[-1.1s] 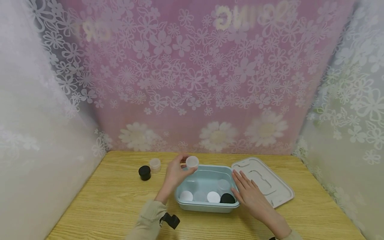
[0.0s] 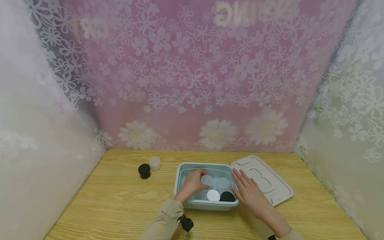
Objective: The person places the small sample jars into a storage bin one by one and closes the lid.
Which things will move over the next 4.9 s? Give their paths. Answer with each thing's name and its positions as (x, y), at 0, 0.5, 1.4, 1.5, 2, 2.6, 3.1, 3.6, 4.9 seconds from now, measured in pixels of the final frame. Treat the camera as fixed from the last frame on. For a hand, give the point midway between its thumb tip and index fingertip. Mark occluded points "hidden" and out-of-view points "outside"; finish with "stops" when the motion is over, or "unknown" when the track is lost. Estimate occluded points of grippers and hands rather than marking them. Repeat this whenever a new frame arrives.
small black jar: (145, 171) (145, 171) (145, 171) (145, 171) (145, 171) (144, 171) (145, 169) (154, 164) (192, 172)
left hand: (213, 181) (216, 179) (189, 157) (184, 157) (157, 158) (150, 168) (150, 167) (161, 162) (199, 170)

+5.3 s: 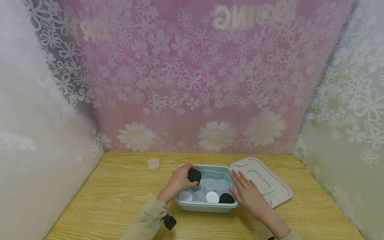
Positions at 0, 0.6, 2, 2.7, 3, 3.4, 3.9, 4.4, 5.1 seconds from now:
small black jar: (194, 177) (198, 183) stops
small clear plastic jar: (154, 165) (154, 165) hidden (154, 164) (154, 164) (158, 161) (168, 158) (181, 162) (185, 177)
left hand: (202, 176) (205, 182) (170, 152) (159, 161) (159, 162) (164, 159) (174, 156) (188, 160) (192, 176)

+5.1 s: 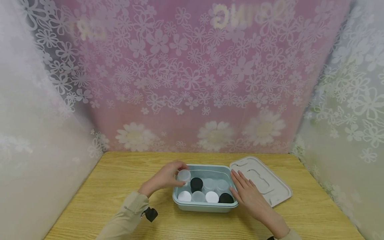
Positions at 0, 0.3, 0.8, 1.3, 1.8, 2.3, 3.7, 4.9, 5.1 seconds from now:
left hand: (191, 176) (191, 178) (192, 182) (191, 183) (193, 181) (196, 171) (255, 176) (261, 197) (264, 195)

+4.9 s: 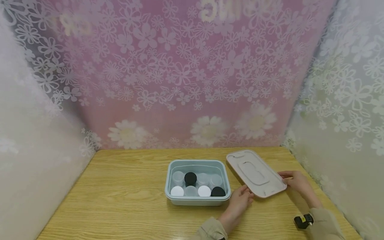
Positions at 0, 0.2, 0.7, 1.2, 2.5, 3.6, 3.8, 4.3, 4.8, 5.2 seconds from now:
white plastic bin lid: (256, 173) (259, 171) (256, 164) (242, 160) (208, 176) (194, 162) (195, 164) (198, 165) (198, 164) (198, 161)
left hand: (252, 190) (255, 187) (250, 173) (222, 158) (183, 158) (168, 155) stops
right hand: (284, 175) (288, 175) (286, 169) (271, 161) (234, 164) (232, 157) stops

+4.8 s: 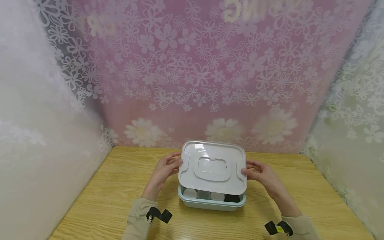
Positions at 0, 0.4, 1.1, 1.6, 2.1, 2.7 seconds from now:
white plastic bin lid: (212, 167) (213, 164) (215, 155) (212, 161) stops
right hand: (247, 165) (246, 163) (250, 160) (250, 165) (249, 166) (250, 156)

